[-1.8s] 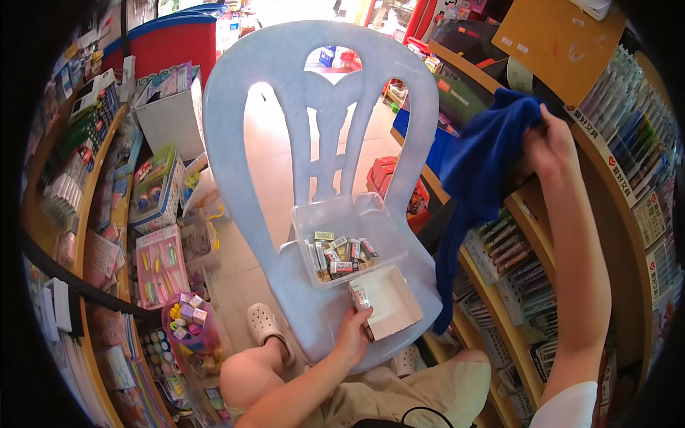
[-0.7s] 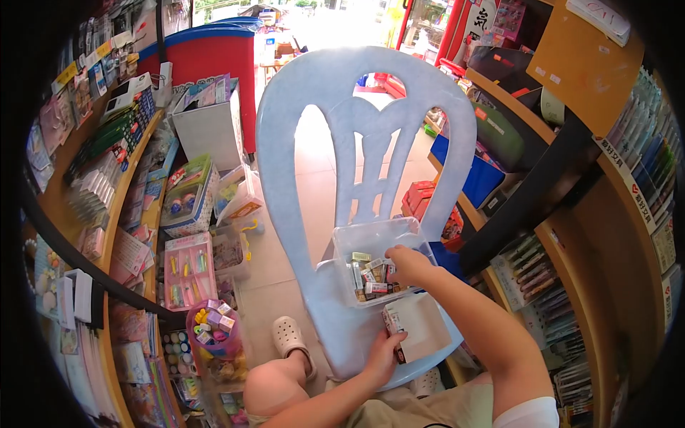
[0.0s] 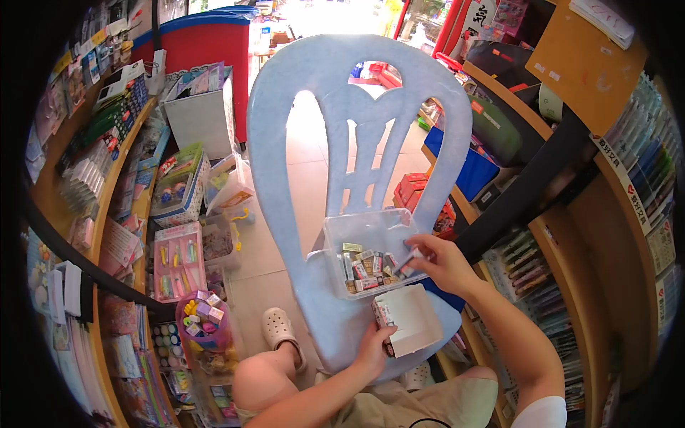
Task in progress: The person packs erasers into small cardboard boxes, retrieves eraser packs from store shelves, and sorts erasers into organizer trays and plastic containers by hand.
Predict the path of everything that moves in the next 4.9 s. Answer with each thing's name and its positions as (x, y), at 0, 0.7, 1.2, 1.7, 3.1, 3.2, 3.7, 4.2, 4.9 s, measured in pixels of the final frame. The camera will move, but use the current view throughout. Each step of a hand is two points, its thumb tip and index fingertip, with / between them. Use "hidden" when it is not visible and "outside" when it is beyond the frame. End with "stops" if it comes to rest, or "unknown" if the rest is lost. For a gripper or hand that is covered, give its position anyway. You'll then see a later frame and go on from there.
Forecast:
white eraser with red and black sleeve: (408, 262) (399, 314) (393, 313) (393, 313) hidden hidden hidden hidden hidden
white eraser with red and black sleeve: (393, 264) (393, 264) (389, 264) (386, 264) (397, 311) (397, 311) (397, 311) (397, 311) hidden
white eraser with red and black sleeve: (378, 264) (378, 264) (378, 264) (378, 264) (378, 264) (378, 264) (378, 256) (413, 309) (403, 304)
right hand: (411, 265)/(412, 250) (404, 326)/(403, 308) (391, 259)/(386, 249) (391, 264)/(384, 252) (407, 280)/(407, 269) (396, 263)/(395, 253) (383, 261)/(378, 250) (416, 308)/(416, 299) (414, 315)/(408, 303)

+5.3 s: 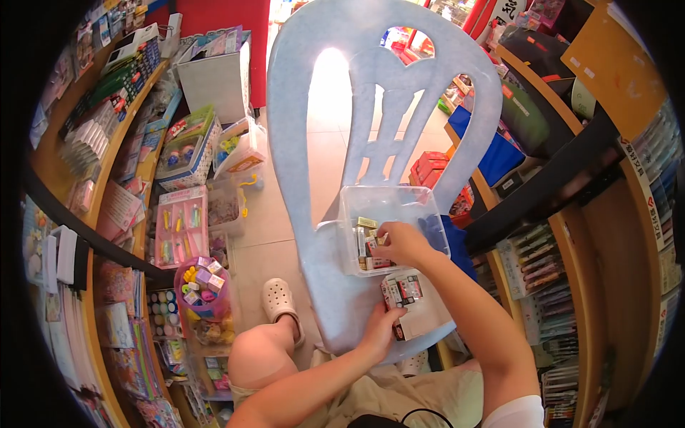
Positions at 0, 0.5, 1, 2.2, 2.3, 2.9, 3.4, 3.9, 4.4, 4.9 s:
white eraser with red and black sleeve: (374, 246) (419, 226) (415, 286) hidden hidden hidden hidden hidden hidden hidden
white eraser with red and black sleeve: hidden hidden hidden (423, 272) (415, 290) (403, 289) (400, 292) hidden hidden hidden
white eraser with red and black sleeve: hidden hidden hidden hidden hidden hidden (360, 237) (391, 262) (425, 291) (415, 288)
right hand: (379, 251)/(385, 238) (417, 232)/(423, 221) (416, 291)/(420, 279) (430, 282)/(427, 268) (425, 298)/(422, 289) (399, 299)/(408, 289) (361, 242)/(362, 237) (356, 233)/(365, 219) (430, 304)/(438, 296) (409, 248)/(408, 240)

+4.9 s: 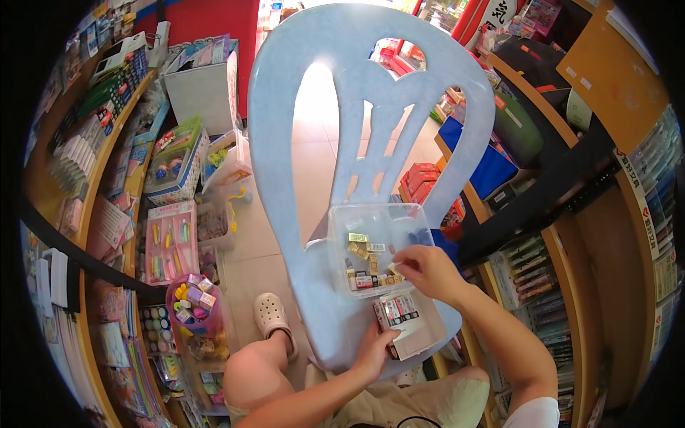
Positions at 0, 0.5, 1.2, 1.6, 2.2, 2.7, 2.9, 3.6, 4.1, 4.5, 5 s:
white eraser with red and black sleeve: (366, 281) (363, 276) (428, 296) (410, 301) stops
black eraser: hidden hidden (361, 278) (361, 278) (361, 278) (366, 261) (389, 252) (419, 340) stops
gold-sleeved eraser: hidden hidden (377, 245) (377, 245) (377, 245) (377, 245) (377, 245) (377, 245) (377, 244) (417, 273) (405, 343)
right hand: (400, 269)/(399, 260) (370, 285)/(372, 268) (425, 305)/(434, 300) (413, 315)/(418, 310) (366, 267)/(377, 255) (365, 273)/(372, 255) (390, 268)/(390, 249) (417, 265)/(417, 258) (382, 258)/(387, 243) (416, 295)/(416, 277) (406, 351)/(413, 344)

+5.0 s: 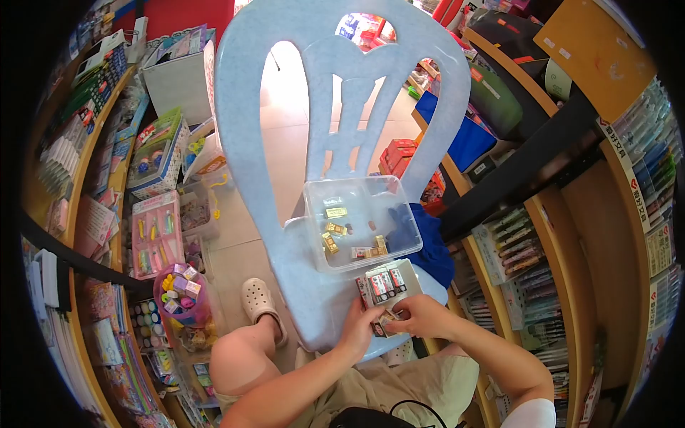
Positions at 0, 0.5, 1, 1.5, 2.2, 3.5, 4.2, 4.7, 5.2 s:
gold-sleeved eraser: (330, 243) (330, 243) (330, 243) (330, 243) (330, 243) (332, 238) (398, 306) (389, 316) (390, 316)
right hand: (389, 327)/(397, 320) (389, 317)/(389, 315) (392, 314)/(396, 304) (388, 318)/(395, 308) (397, 312)/(394, 310) (330, 248)/(343, 242) (399, 318)/(405, 316) (393, 330)/(398, 326) (406, 323)/(407, 311)

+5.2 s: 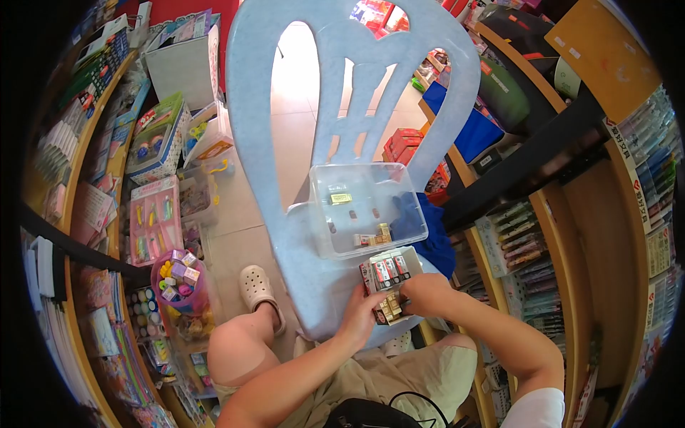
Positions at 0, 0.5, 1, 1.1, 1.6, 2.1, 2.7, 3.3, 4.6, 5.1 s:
black eraser: hidden hidden (412, 300) (419, 293) (407, 281) stops
gold-sleeved eraser: hidden hidden hidden hidden hidden (334, 233) (380, 215) (401, 293) (390, 306) (390, 306)
right hand: (410, 313)/(411, 301) (413, 311)/(415, 302) (421, 305)/(418, 295) (424, 299)/(425, 285) (419, 261)/(429, 255) (331, 245)/(333, 227) (379, 213)/(372, 204) (407, 303)/(403, 284) (410, 240)/(413, 237) (372, 238)/(377, 223)

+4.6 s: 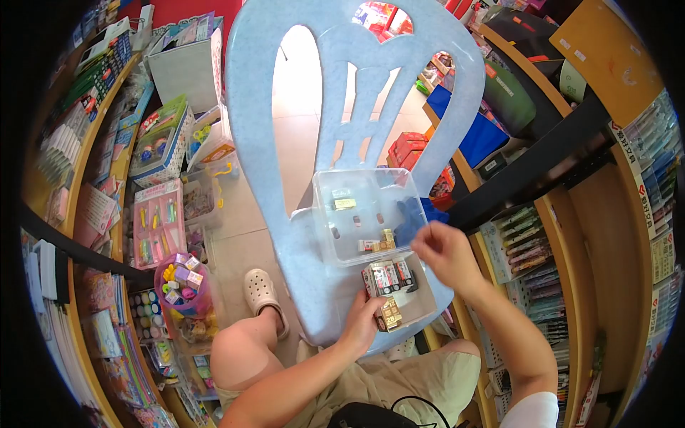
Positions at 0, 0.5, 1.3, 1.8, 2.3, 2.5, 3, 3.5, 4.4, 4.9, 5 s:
gold-sleeved eraser: (389, 239) (385, 240) (401, 241) (397, 308) (396, 311) (397, 312) (397, 312) (397, 312) hidden hidden hidden
gold eraser with barcode: (345, 203) (345, 203) (345, 203) (345, 203) (345, 203) (345, 203) (342, 206) (386, 223) (401, 317) stops
right hand: (413, 247)/(416, 244) (376, 244)/(381, 228) (406, 237)/(404, 227) (400, 304)/(401, 296) (400, 301)/(395, 303) (408, 301)/(407, 303) (351, 220)/(347, 207) (392, 234)/(391, 224) (386, 226)/(386, 223) (347, 260)/(363, 242) (347, 254)/(362, 235)

